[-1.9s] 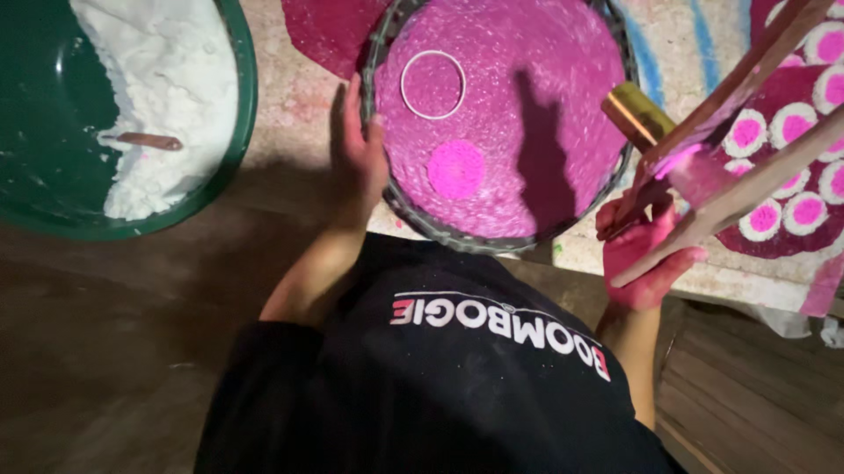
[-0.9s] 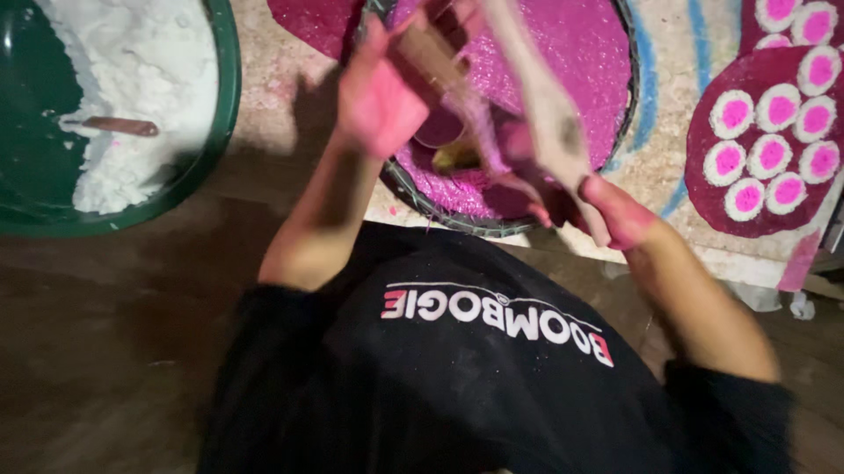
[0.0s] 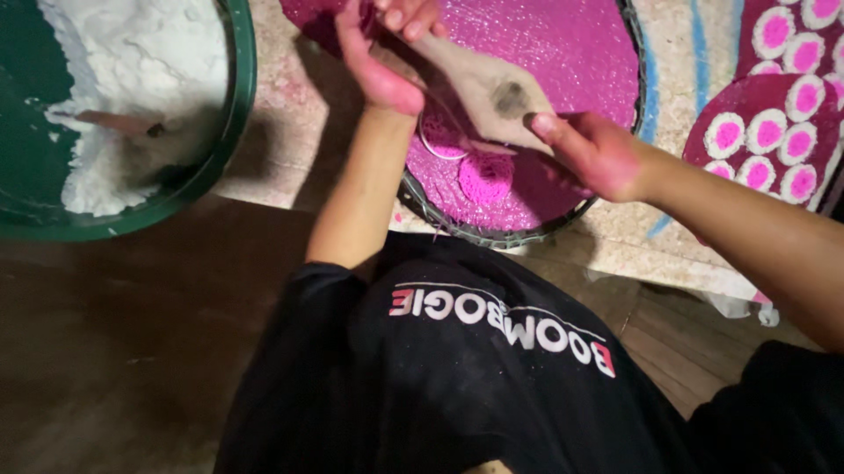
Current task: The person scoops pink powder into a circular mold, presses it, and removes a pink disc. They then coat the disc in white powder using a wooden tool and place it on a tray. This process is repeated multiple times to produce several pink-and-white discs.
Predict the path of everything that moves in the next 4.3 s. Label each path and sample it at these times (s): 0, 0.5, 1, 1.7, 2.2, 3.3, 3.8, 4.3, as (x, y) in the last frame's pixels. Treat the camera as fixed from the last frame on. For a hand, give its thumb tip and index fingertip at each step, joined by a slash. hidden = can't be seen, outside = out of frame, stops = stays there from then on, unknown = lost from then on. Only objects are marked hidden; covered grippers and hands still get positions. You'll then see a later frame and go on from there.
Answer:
wooden dough press with brass cylinder: (477, 99) (459, 91) (572, 44) (710, 126) (699, 133) (478, 69) (467, 80) (447, 67)
white ring mold: (448, 132) (448, 132) (448, 132) (459, 66) (447, 112) stops
right hand: (536, 116)/(536, 148) (511, 119)/(507, 147) (625, 81)/(598, 90) (725, 211)/(649, 172) (712, 210)/(639, 172) (535, 90)/(536, 136) (517, 96)/(529, 118) (496, 93)/(504, 107)

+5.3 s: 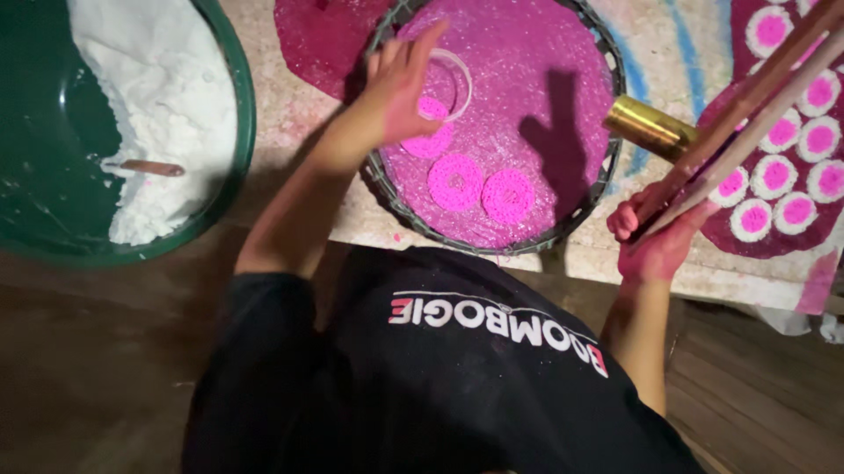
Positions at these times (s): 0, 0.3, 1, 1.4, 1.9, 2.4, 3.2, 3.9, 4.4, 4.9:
wooden dough press with brass cylinder: (712, 151) (644, 138) (305, 389) outside outside outside outside outside outside outside
white ring mold: (440, 86) (420, 42) stops
left hand: (439, 129)/(437, 24) (516, 175)/(561, 63) (300, 343)/(303, 323) outside outside outside outside outside outside outside
right hand: (723, 213)/(649, 208) (625, 215)/(617, 202) (385, 385)/(412, 329) (26, 130)/(22, 107) outside outside outside outside outside outside

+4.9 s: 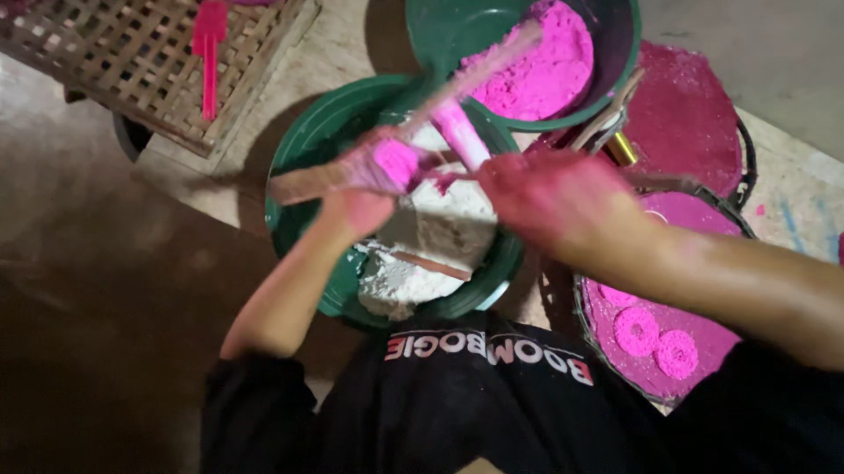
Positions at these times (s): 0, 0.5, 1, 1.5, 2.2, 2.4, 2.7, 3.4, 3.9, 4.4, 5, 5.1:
wooden dough press with brass cylinder: (398, 155) (359, 104) (373, 111) (402, 172) (356, 122) (370, 114) (326, 77) (524, 225) (606, 274) (807, 336) outside outside
round woven tray with pink liner: (670, 292) (670, 292) (670, 292) (670, 292) (670, 292) (670, 292) (670, 292) (670, 292) (670, 292) (703, 278) (705, 270) (725, 277)
long wooden spatula with pink dough: (527, 178) (441, 187) (468, 173) (529, 190) (534, 168) (459, 146) (459, 166) (646, 53) hidden hidden hidden hidden
left hand: (412, 167)/(412, 148) (389, 111)/(363, 69) (390, 123)/(366, 76) (417, 185)/(422, 159) (392, 139)/(396, 114) (397, 122)/(374, 88) (354, 112)/(339, 76) (508, 265)/(510, 230) (590, 336)/(620, 310) (684, 240)/(706, 199) (621, 281)/(589, 247) (632, 292)/(599, 253)
right hand: (521, 204)/(487, 174) (472, 208)/(453, 170) (496, 195)/(475, 170) (477, 202)/(461, 182) (537, 188)/(525, 167) (472, 174)/(455, 131) (492, 190)/(472, 155) (611, 241)/(630, 176) (629, 314)/(680, 256) (746, 417)/(762, 378) (811, 434)/(831, 399) (808, 431)/(828, 393)

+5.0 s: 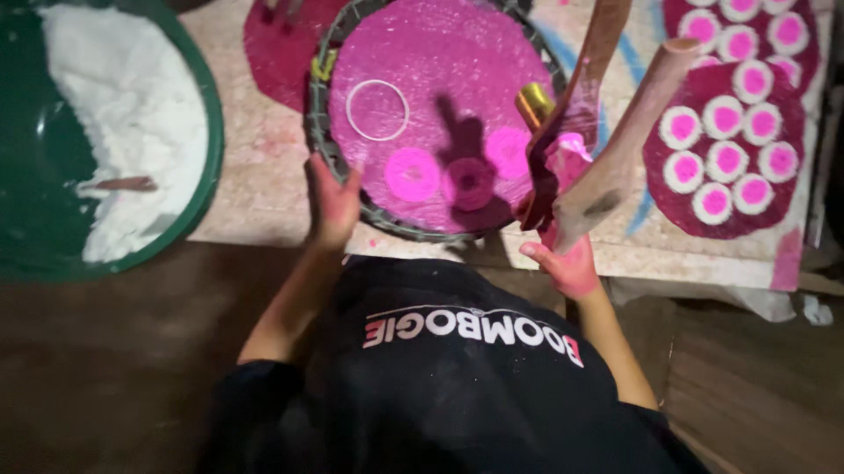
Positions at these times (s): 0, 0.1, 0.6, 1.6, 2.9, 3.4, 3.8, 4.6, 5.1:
wooden dough press with brass cylinder: (578, 158) (568, 155) (558, 149) (440, 123) (454, 119) (612, 131) (644, 143) (588, 131) (436, 129)
white ring mold: (377, 109) (377, 109) (395, 140) (393, 147) (393, 147) (408, 144) (407, 77) (394, 124) (396, 142)
left hand: (362, 163)/(316, 140) (369, 174)/(315, 146) (394, 177)/(398, 170) (316, 46)/(328, 35) (348, 50)/(384, 30) (415, 181)/(405, 83) (364, 87)/(337, 38) (389, 161)/(388, 154) (290, 29)/(347, 33)
right hand: (521, 249)/(533, 207) (520, 247)/(533, 200) (516, 249)/(522, 194) (513, 141)/(511, 160) (528, 143)/(518, 169) (662, 194)/(582, 175) (668, 224)/(605, 197) (627, 192)/(567, 174) (496, 143)/(486, 186)

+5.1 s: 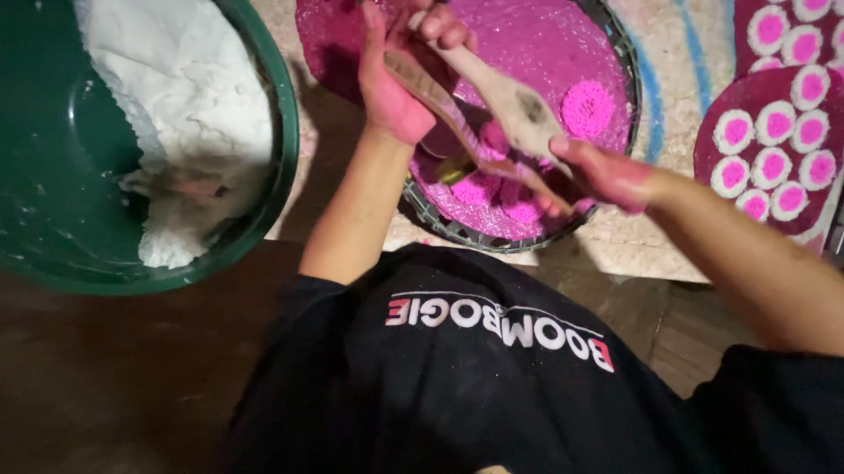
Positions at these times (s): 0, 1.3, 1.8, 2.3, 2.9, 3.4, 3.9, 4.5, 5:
wooden dough press with brass cylinder: (494, 118) (473, 104) (652, 121) (666, 139) (507, 230) (376, 350) outside outside outside
white ring mold: (448, 129) (448, 129) (437, 122) (446, 111) (394, 33) stops
left hand: outside/(419, 7) (367, 11)/(397, 26) (437, 164)/(441, 68) (445, 151)/(449, 50) (515, 289)/(585, 203) (353, 319)/(359, 293) outside outside outside
right hand: (553, 138)/(531, 181) (529, 125)/(528, 149) (692, 177)/(614, 177) (696, 208)/(622, 185) (582, 261)/(600, 198) (476, 328)/(477, 298) outside outside outside

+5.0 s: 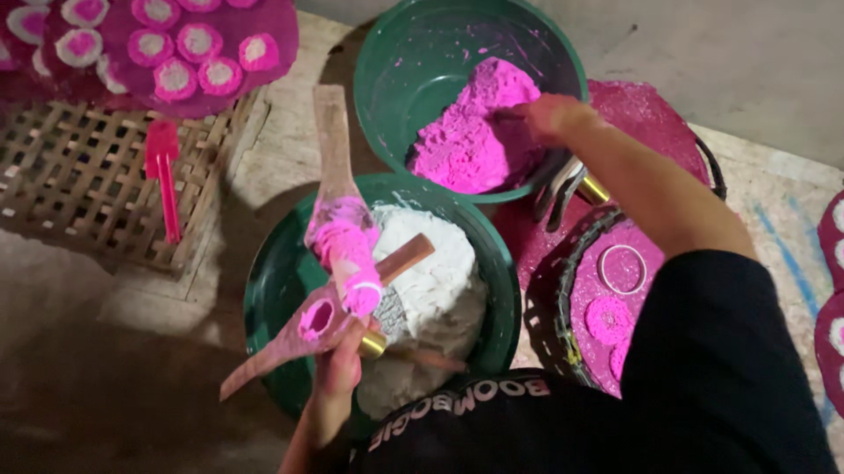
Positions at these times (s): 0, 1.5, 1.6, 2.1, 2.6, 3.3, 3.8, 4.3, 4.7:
wooden dough press with brass cylinder: (332, 292) (410, 324) (416, 320) (419, 332) (368, 282) (280, 251) (581, 326) (661, 455) (713, 387)
long wooden spatula with pink dough: (525, 115) (555, 263) (519, 277) (523, 281) (418, 290) (476, 289) (592, 193) hidden hidden
left hand: (360, 321)/(358, 307) (425, 327)/(416, 302) (442, 328)/(427, 304) (432, 334)/(410, 288) (378, 276)/(340, 252) (322, 256)/(276, 232) (545, 384)/(572, 343) (615, 423)/(609, 403) (669, 416)/(686, 379)
right hand: (531, 130)/(506, 111) (570, 367)/(529, 322) (533, 349)/(501, 324) (528, 355)/(488, 319) (483, 349)/(441, 310) (506, 307)/(482, 278) (605, 254)/(602, 197) outside outside/(762, 384)

